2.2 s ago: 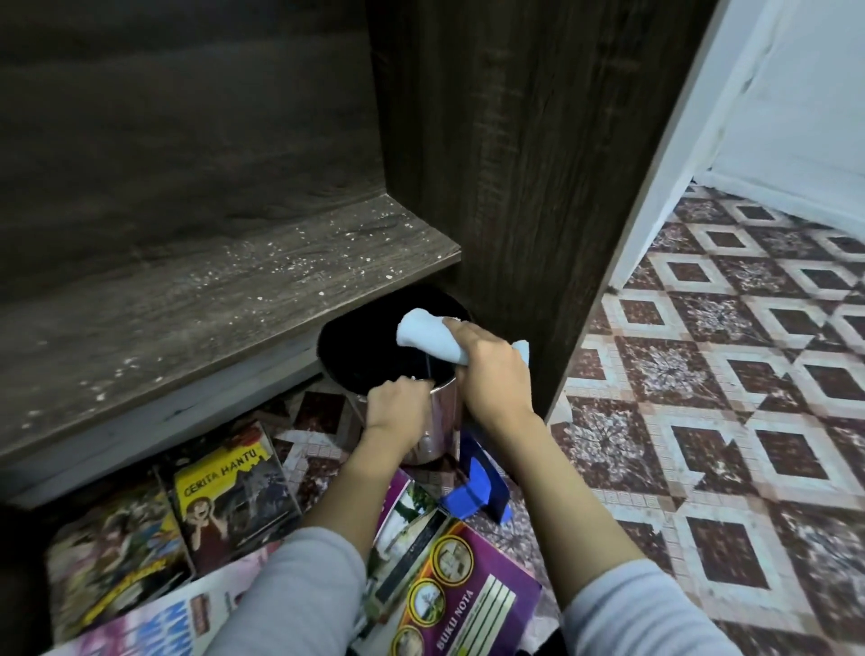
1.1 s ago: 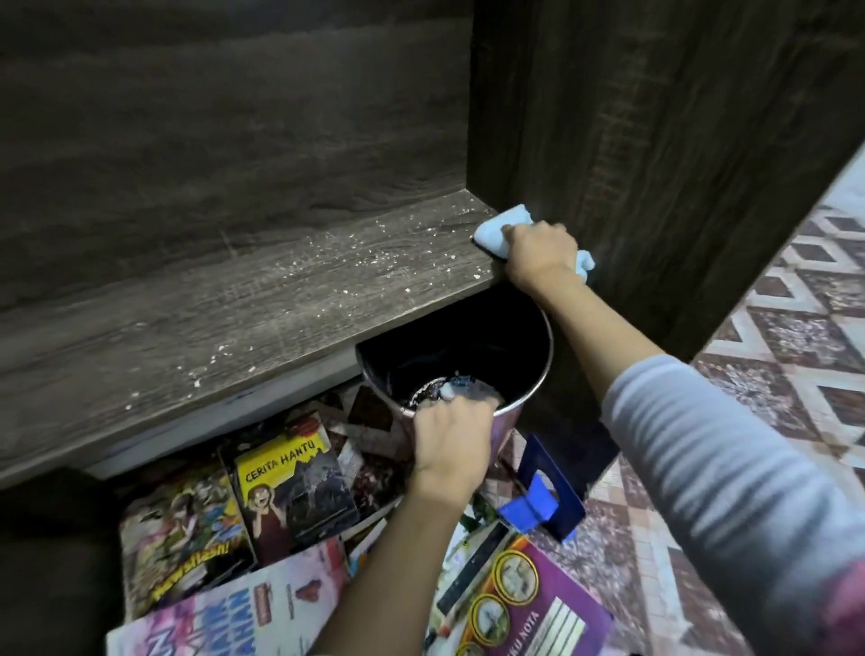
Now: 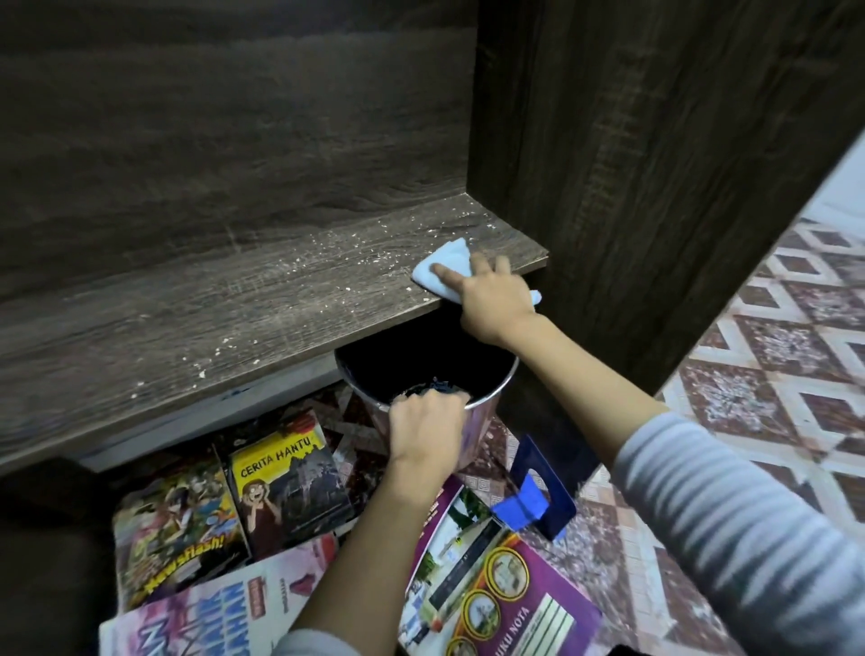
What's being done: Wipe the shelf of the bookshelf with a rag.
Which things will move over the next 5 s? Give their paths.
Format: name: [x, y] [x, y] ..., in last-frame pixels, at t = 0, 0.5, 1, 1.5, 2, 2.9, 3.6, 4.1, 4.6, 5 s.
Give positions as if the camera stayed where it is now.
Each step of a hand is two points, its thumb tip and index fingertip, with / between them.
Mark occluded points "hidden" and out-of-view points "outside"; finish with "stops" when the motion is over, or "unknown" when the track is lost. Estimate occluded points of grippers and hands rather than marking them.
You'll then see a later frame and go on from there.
light blue rag: [449, 269] [496, 222] [500, 223] [443, 231] [462, 189] [531, 217] [526, 274] [507, 248] [489, 222] [480, 210]
shiny metal trash bin: [430, 376] [419, 376] [433, 367] [439, 358] [433, 355] [472, 348] [476, 350] [474, 355] [452, 357] [440, 354]
left hand: [449, 404]/[455, 399] [438, 412]/[450, 401] [447, 399]/[455, 395] [462, 397]/[460, 381] [460, 410]/[452, 421] [487, 386]/[480, 390] [502, 398]/[496, 386] [495, 408]/[492, 395] [476, 389]/[477, 384] [445, 388]/[457, 382]
right hand: [464, 301]/[436, 256] [513, 250]/[493, 217] [501, 233]/[511, 215] [456, 240]/[441, 220] [456, 197]/[455, 185] [481, 221]/[475, 192] [520, 258]/[508, 236] [520, 267]/[501, 238] [511, 243]/[493, 202] [486, 216]/[489, 199]

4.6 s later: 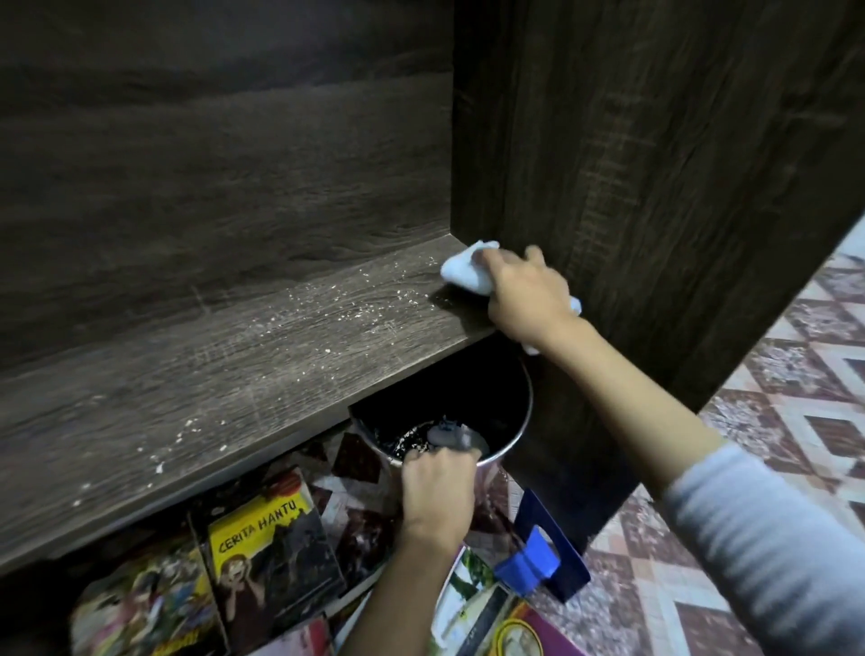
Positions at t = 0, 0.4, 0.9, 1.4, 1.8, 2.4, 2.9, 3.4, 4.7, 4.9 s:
light blue rag: [476, 271] [466, 253] [430, 245] [394, 285] [403, 323] [391, 362] [452, 310] [396, 324] [442, 262] [422, 303]
shiny metal trash bin: [445, 417] [431, 413] [427, 415] [422, 416] [426, 418] [418, 442] [407, 447] [398, 452] [355, 452] [374, 460]
left hand: [473, 453]/[473, 444] [438, 453]/[451, 443] [442, 484]/[440, 470] [434, 455]/[439, 446] [435, 451]/[450, 439] [439, 470]/[443, 459] [421, 481]/[430, 463] [421, 474]/[426, 463] [374, 472]/[386, 462] [397, 482]/[407, 469]
right hand: [501, 292]/[479, 249] [472, 260]/[474, 241] [420, 245]/[433, 237] [384, 286]/[368, 285] [393, 321]/[382, 323] [392, 359]/[356, 365] [449, 313]/[455, 285] [379, 346]/[363, 318] [434, 278]/[429, 261] [432, 323]/[401, 292]

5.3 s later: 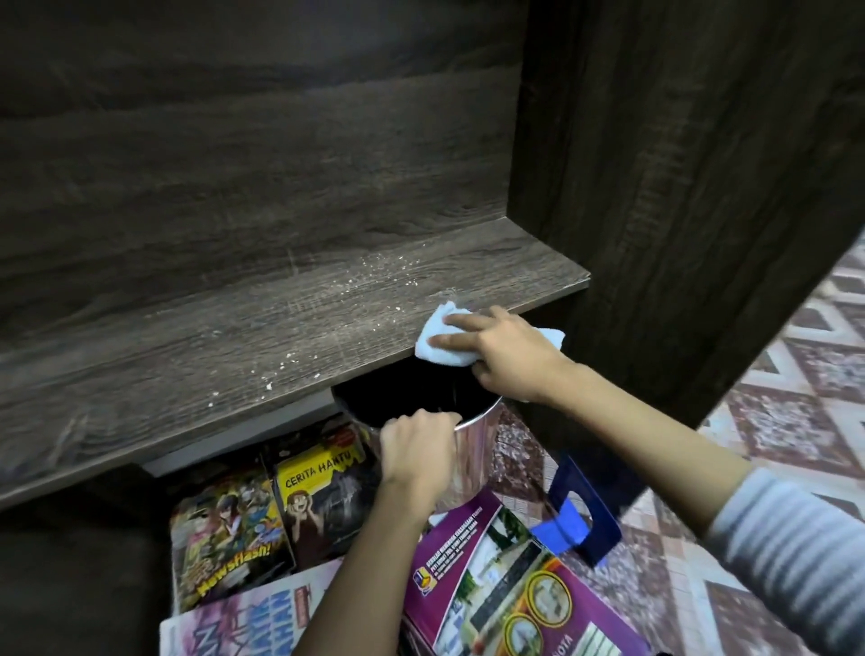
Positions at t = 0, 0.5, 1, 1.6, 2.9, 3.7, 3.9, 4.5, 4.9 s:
light blue rag: [453, 338] [518, 256] [471, 243] [411, 259] [437, 328] [376, 343] [401, 357] [439, 350] [464, 279]
shiny metal trash bin: [424, 417] [418, 409] [419, 409] [419, 409] [415, 421] [411, 425] [413, 430] [420, 440] [382, 436]
left hand: [448, 426]/[453, 422] [435, 435]/[446, 424] [437, 432]/[441, 423] [437, 433]/[440, 417] [423, 437]/[434, 432] [424, 429]/[430, 419] [424, 435]/[433, 422] [428, 447]/[443, 423] [389, 458]/[406, 430]
right hand: [475, 356]/[426, 327] [500, 266]/[508, 254] [452, 246]/[454, 241] [374, 258]/[379, 251] [448, 331]/[395, 311] [393, 352]/[351, 340] [430, 383]/[379, 364] [450, 345]/[404, 329] [434, 284]/[442, 263]

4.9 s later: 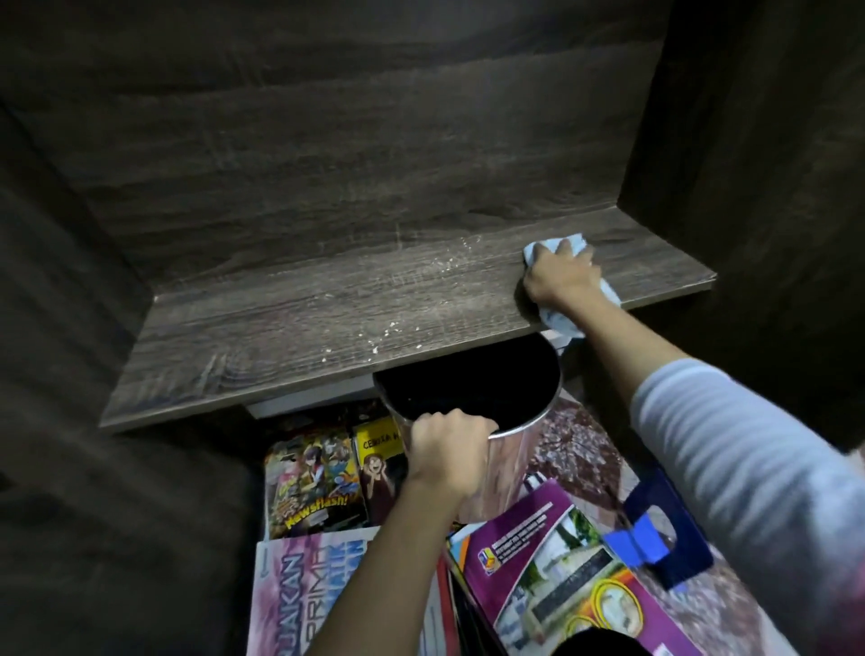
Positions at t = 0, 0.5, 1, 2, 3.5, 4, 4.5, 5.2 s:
light blue rag: [565, 271] [530, 257] [485, 269] [467, 263] [484, 376] [459, 336] [402, 328] [338, 375]
shiny metal trash bin: [470, 415] [470, 413] [466, 417] [455, 423] [422, 469] [382, 475] [364, 467] [338, 479]
left hand: [476, 438]/[493, 414] [470, 431]/[486, 413] [468, 436]/[483, 419] [462, 446]/[473, 428] [430, 473]/[443, 449] [382, 489]/[393, 468] [363, 482]/[370, 461] [337, 493]/[342, 475]
right hand: [534, 272]/[542, 252] [500, 243]/[520, 226] [465, 242]/[464, 244] [453, 259]/[422, 247] [473, 368]/[435, 337] [449, 309]/[441, 277] [382, 326]/[391, 302] [339, 382]/[301, 367]

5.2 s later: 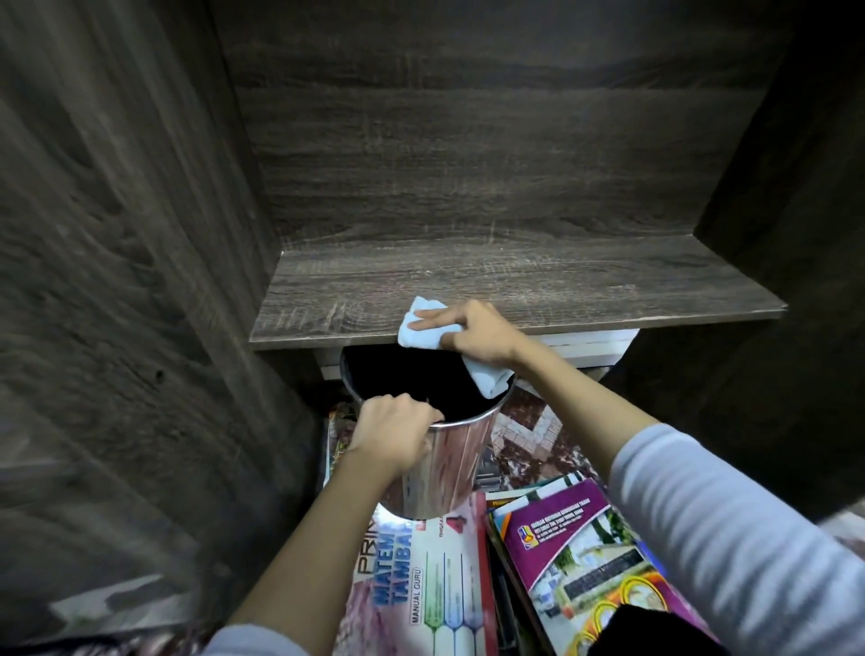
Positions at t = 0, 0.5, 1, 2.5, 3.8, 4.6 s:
light blue rag: [441, 334] [514, 281] [518, 275] [360, 270] [324, 279] [350, 326]
shiny metal trash bin: [430, 421] [448, 419] [447, 414] [382, 406] [348, 408] [356, 412]
left hand: [429, 431]/[432, 419] [448, 428]/[451, 419] [444, 416]/[452, 412] [393, 406]/[399, 391] [371, 402]/[367, 399] [354, 413]/[364, 404]
right hand: [442, 340]/[411, 323] [519, 264]/[524, 248] [520, 246]/[526, 247] [347, 254]/[329, 246] [288, 263]/[293, 250] [354, 329]/[310, 329]

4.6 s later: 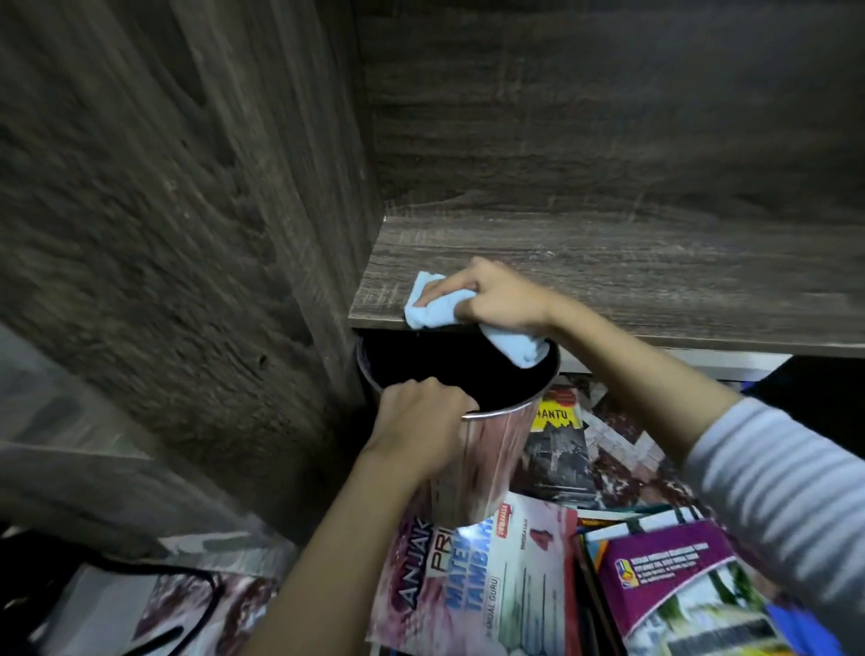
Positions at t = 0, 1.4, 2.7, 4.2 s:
light blue rag: [459, 311] [484, 308] [409, 249] [429, 306]
right hand: [464, 315]/[415, 310] [481, 306]/[429, 298] [394, 223]/[393, 209] [447, 302]/[389, 306]

